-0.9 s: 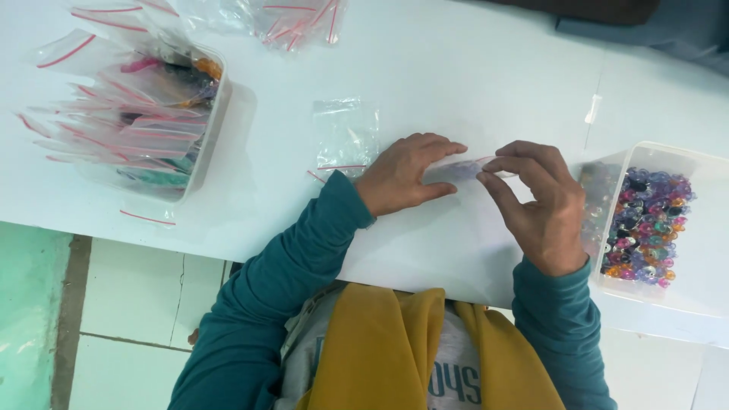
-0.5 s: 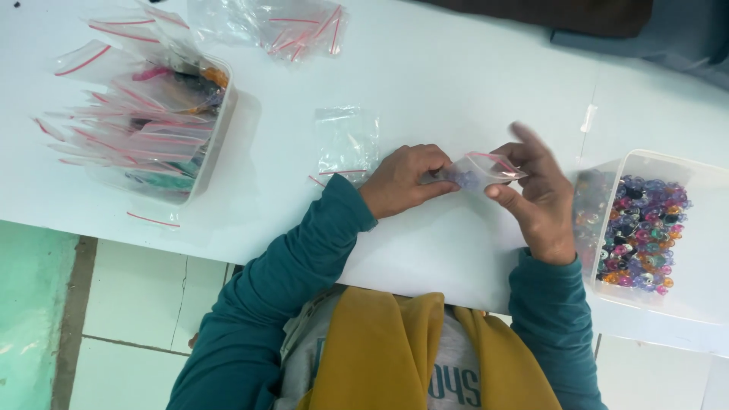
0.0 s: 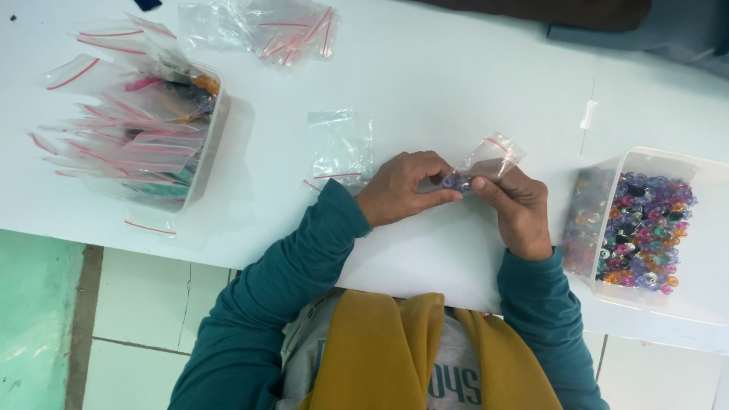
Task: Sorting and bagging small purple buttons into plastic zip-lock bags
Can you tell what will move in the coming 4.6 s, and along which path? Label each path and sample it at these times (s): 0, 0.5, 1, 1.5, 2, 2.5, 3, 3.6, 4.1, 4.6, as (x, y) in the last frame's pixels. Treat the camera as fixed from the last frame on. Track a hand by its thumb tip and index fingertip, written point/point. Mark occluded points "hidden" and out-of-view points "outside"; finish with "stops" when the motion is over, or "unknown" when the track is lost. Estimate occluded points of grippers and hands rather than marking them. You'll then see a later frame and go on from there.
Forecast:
small zip-lock bag of purple buttons: (481, 166) (480, 175) (478, 165) (487, 166) (480, 162) (479, 159) (470, 156) (481, 162) (484, 170) (486, 179)
left hand: (457, 197)/(452, 187) (458, 186)/(458, 179) (455, 172)/(451, 183) (464, 198)/(461, 185) (464, 194)/(459, 182) (462, 183)/(460, 177) (454, 168)/(451, 171) (462, 186)/(457, 183) (462, 186)/(457, 182) (471, 196)/(463, 193)
right hand: (472, 178)/(468, 174) (477, 177)/(475, 176) (479, 177)/(478, 182) (478, 180)/(480, 184) (474, 177)/(473, 182) (479, 184)/(479, 184) (479, 178)/(478, 178) stops

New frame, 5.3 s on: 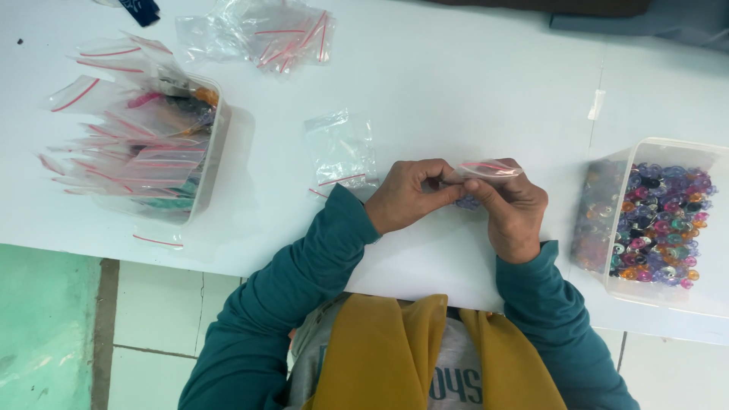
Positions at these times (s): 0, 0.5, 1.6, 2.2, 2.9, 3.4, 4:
small zip-lock bag of purple buttons: (481, 180) (478, 173) (498, 155) (465, 176) (472, 180) stops
left hand: (465, 194)/(458, 191) (463, 186)/(461, 184) (440, 153)/(442, 147) (458, 180)/(456, 168) (465, 189)/(461, 186) (463, 182)/(461, 176) (463, 184)/(463, 178)
right hand: (464, 179)/(470, 176) (467, 178)/(474, 172) (495, 168)/(504, 172) (459, 184)/(465, 182) (486, 173)/(491, 176) (476, 177)/(480, 178) (495, 171)/(492, 173)

